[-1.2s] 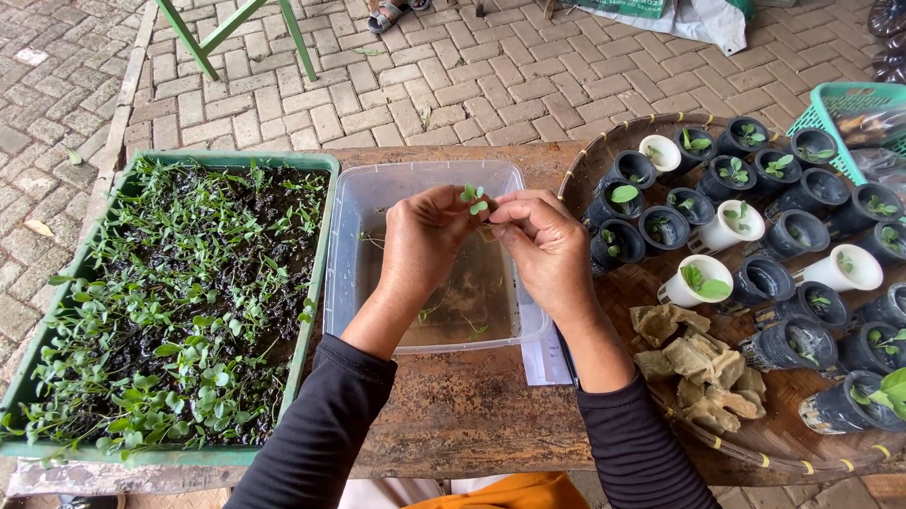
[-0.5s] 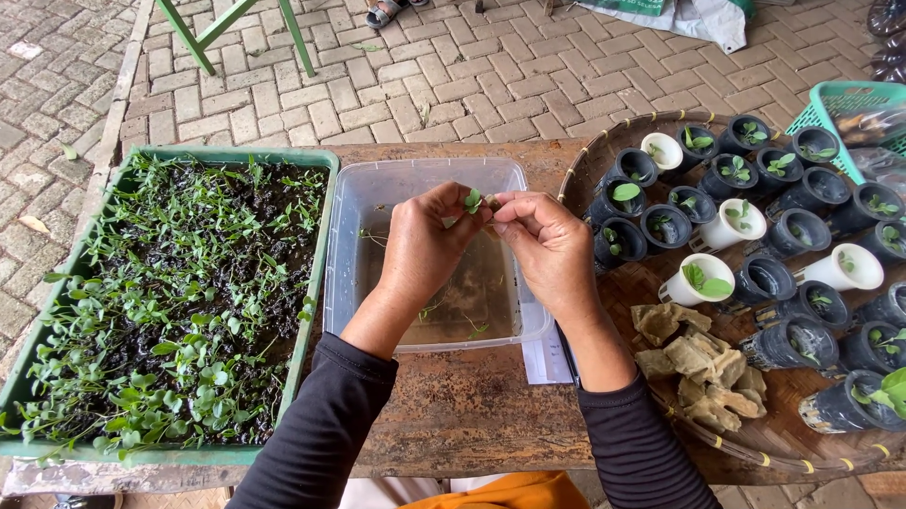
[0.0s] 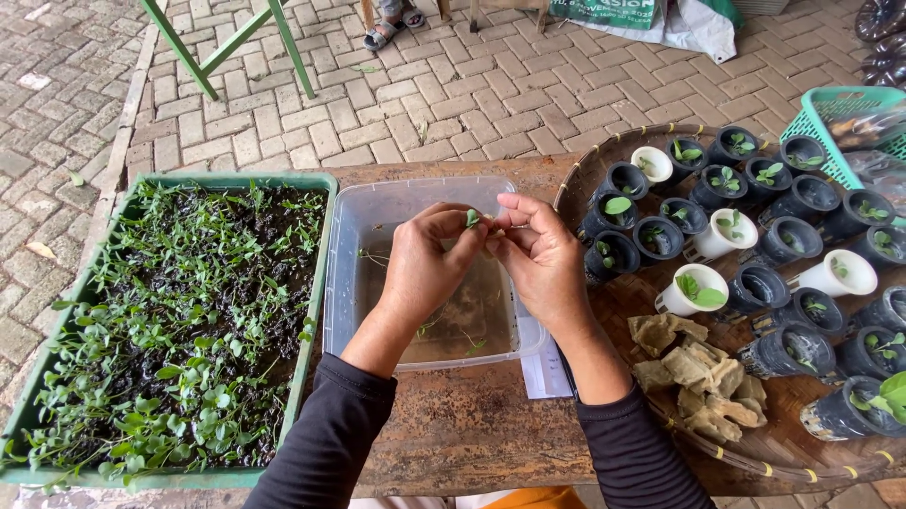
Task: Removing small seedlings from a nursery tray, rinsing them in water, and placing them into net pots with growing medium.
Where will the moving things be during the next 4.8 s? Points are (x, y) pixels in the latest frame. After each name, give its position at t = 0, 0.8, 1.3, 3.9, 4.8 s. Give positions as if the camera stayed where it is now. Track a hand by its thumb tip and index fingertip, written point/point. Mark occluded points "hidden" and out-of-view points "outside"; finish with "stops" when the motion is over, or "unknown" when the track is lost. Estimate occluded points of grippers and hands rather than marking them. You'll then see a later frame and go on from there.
small green seedling with growing medium plug: (478, 222) (489, 223) (490, 235) hidden outside
left hand: (478, 230)/(483, 221) (485, 236)/(471, 207) (464, 257)/(458, 241) outside outside
right hand: (493, 238)/(500, 203) (491, 237)/(492, 220) (478, 252)/(479, 229) unknown

